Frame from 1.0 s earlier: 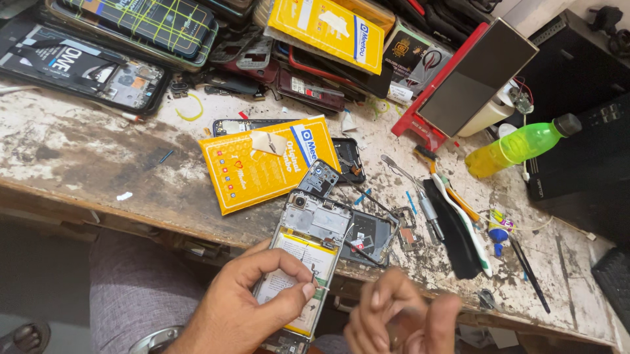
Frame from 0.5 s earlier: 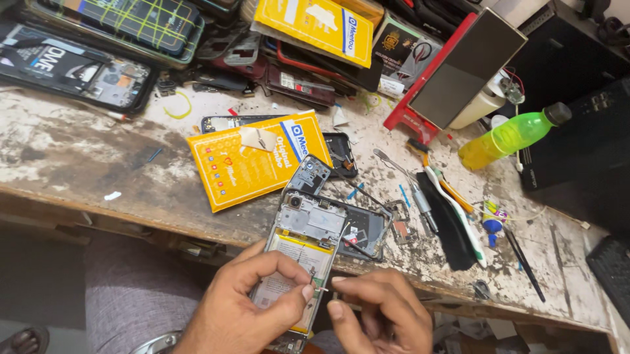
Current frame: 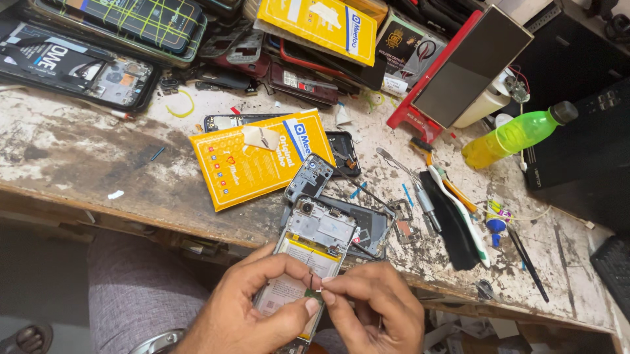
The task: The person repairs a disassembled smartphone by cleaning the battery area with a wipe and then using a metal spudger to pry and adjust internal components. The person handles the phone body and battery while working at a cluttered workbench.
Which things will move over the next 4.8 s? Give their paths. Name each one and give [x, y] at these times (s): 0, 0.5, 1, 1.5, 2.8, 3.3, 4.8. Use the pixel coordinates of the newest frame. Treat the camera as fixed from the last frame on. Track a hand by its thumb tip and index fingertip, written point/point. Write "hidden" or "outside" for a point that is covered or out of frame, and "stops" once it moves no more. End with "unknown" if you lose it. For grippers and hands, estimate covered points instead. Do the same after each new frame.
opened smartphone with exposed battery: [305, 272] [298, 271] [300, 266] [303, 261] [301, 262] [302, 261] [290, 265]
tiny thin flex cable: [314, 287] [303, 282] [317, 291] [321, 294] [319, 294] [320, 293] [307, 272]
left hand: [308, 306]/[308, 293] [301, 293]/[301, 288] [304, 301]/[303, 291] [306, 305]/[304, 292] [306, 305]/[303, 293] [304, 305]/[303, 292] [301, 286]/[297, 279]
right hand: [326, 293]/[332, 281] [387, 292]/[359, 249] [343, 300]/[344, 290] [340, 301]/[341, 289] [336, 301]/[337, 287] [337, 300]/[337, 288] [359, 301]/[351, 281]

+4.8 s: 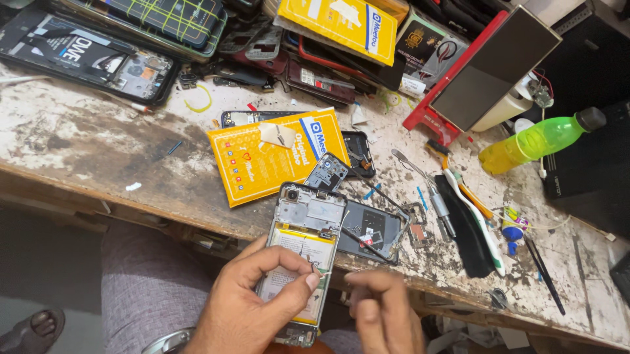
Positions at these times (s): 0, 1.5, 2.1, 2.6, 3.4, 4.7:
tiny thin flex cable: [316, 270] [321, 274] [324, 285] stops
right hand: [367, 302]/[359, 281] [326, 313]/[343, 296] [328, 312]/[338, 305] [329, 314]/[339, 308] [326, 316]/[338, 311] [327, 316]/[336, 312]

